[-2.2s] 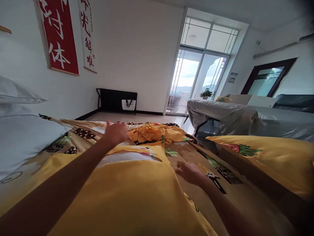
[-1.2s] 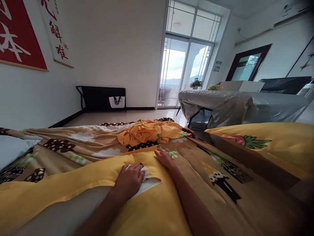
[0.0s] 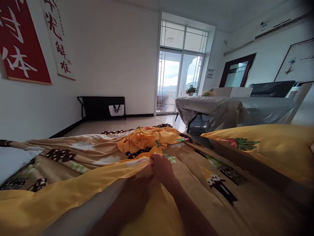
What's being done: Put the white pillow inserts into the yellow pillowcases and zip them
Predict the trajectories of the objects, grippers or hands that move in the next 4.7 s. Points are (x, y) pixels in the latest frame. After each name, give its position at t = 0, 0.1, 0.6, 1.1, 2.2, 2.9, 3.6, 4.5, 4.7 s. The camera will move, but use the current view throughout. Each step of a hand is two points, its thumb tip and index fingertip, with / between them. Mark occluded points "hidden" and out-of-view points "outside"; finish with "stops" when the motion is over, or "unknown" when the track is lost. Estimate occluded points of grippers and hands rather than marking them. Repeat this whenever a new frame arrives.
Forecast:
white pillow insert: (88, 213) (87, 214) (81, 218) (83, 221) (80, 224) (78, 224) (79, 228) stops
left hand: (145, 192)/(156, 176) (147, 189)/(157, 180) (148, 174)/(150, 167) (145, 180)/(149, 159) (145, 180)/(147, 188) (149, 185)/(152, 186) (157, 182)/(163, 176) (153, 188)/(159, 179) (155, 185)/(162, 172)
right hand: (154, 163)/(150, 161) (153, 163)/(149, 160) (148, 166)/(142, 155) (155, 161)/(149, 158) (155, 158)/(148, 147) (154, 160)/(148, 154) (156, 162)/(151, 158) (154, 160)/(152, 160) (153, 163)/(150, 162)

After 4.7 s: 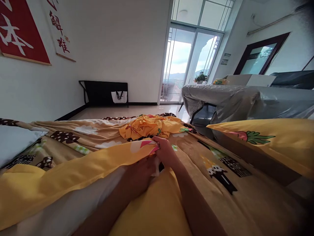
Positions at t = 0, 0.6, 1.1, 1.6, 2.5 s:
left hand: (155, 171)/(163, 160) (153, 169)/(160, 157) (149, 171)/(156, 159) (149, 170)/(156, 159) (150, 167)/(149, 172)

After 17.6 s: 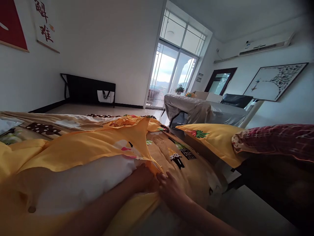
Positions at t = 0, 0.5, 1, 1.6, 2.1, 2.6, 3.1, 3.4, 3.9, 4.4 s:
white pillow insert: (81, 184) (82, 187) (81, 187) (79, 187) (75, 188) (77, 187) (76, 189) (76, 188) (79, 188) (79, 190)
left hand: (152, 184)/(151, 183) (151, 182)/(156, 174) (152, 181)/(155, 177) (149, 181)/(150, 176) (152, 178)/(150, 184) (151, 184)/(153, 189) (152, 178)/(152, 180) (153, 177)/(156, 176) (149, 175)/(153, 173) (154, 175)/(154, 177)
right hand: (161, 190)/(159, 190) (157, 180)/(158, 170) (161, 175)/(158, 171) (157, 177)/(155, 172) (156, 176)/(154, 177) (156, 170)/(153, 167) (156, 171)/(154, 166) (157, 172)/(155, 167) (157, 171)/(157, 168) (154, 171)/(156, 168)

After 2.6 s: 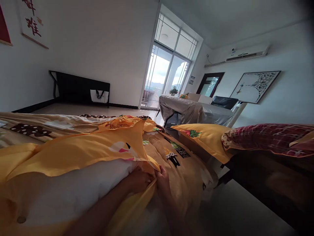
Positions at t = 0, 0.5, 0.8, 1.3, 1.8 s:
left hand: (150, 183)/(151, 187) (150, 177)/(150, 178) (151, 176)/(154, 175) (147, 174)/(151, 172) (152, 174)/(152, 176)

